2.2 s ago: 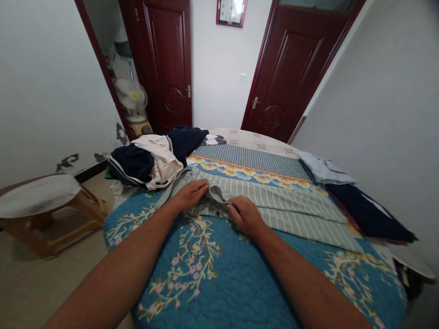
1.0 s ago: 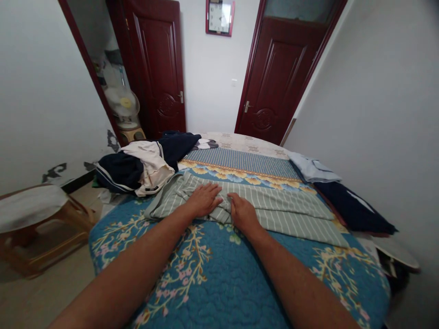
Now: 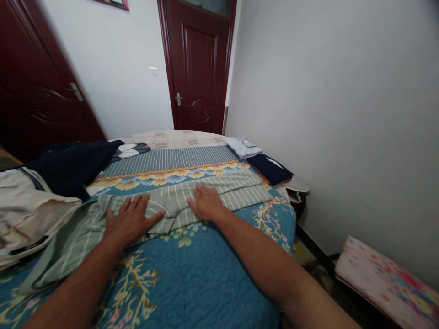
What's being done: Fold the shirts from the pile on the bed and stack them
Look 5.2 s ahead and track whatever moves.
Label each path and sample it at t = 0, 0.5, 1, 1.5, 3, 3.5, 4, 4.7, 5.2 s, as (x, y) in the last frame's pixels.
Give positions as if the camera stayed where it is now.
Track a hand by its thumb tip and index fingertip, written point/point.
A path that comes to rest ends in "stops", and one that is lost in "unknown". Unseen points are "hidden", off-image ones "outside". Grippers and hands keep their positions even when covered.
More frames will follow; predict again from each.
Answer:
green striped pants: (182, 204) (182, 203) (181, 202) (182, 202) (176, 206) (202, 198) (191, 200) (184, 201) (183, 200)
left hand: (162, 210)/(149, 195) (171, 217)/(172, 204) (159, 210)/(166, 205) (162, 210)/(164, 207) (158, 214)/(165, 212) (172, 224)/(179, 208) stops
right hand: (189, 200)/(193, 190) (255, 179)/(258, 181) (260, 176)/(259, 177) (256, 181)/(260, 184) unknown

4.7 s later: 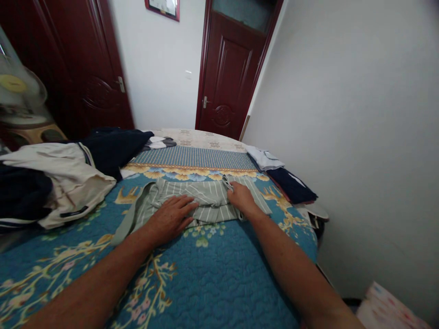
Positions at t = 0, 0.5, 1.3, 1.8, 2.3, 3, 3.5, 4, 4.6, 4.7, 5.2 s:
green striped pants: (204, 199) (204, 199) (194, 202) (196, 200) (196, 201) (206, 200) (201, 200) (184, 205) stops
left hand: (192, 218)/(200, 206) (191, 218)/(199, 206) (237, 221)/(237, 206) (233, 220)/(238, 209) (233, 223)/(238, 214) (201, 217)/(207, 208) (200, 214)/(205, 206) (185, 196)/(187, 189) (193, 209)/(197, 196) (193, 209)/(196, 197) (197, 206)/(196, 190)
right hand: (231, 191)/(230, 185) (230, 188)/(227, 185) (240, 190)/(242, 182) (238, 182)/(243, 177) (243, 184)/(246, 179) (256, 196)/(258, 194) (250, 179)/(250, 180) (196, 199)/(197, 197) (210, 196)/(212, 186) stops

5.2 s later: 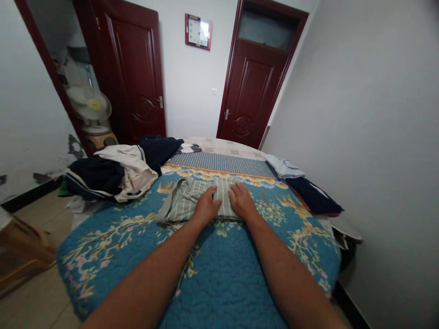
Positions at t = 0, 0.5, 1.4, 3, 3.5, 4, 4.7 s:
green striped pants: (205, 197) (205, 197) (203, 199) (205, 200) (193, 199) (181, 199) (183, 198)
left hand: (219, 200)/(218, 187) (218, 196)/(221, 187) (227, 207)/(223, 191) (176, 195)/(172, 197) (175, 197)/(174, 197) (172, 180)/(175, 188) unknown
right hand: (230, 191)/(230, 185) (226, 194)/(227, 187) (226, 178)/(231, 177) (237, 195)/(236, 194) (204, 176)/(214, 166) (195, 189)/(193, 183) (198, 217)/(193, 205)

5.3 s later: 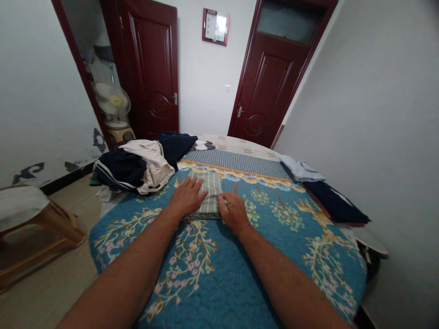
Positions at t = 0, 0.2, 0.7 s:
left hand: (205, 192)/(203, 181) (205, 193)/(201, 182) (194, 187)/(191, 179)
right hand: (220, 197)/(216, 200) (216, 185)/(216, 176) (205, 182)/(211, 181)

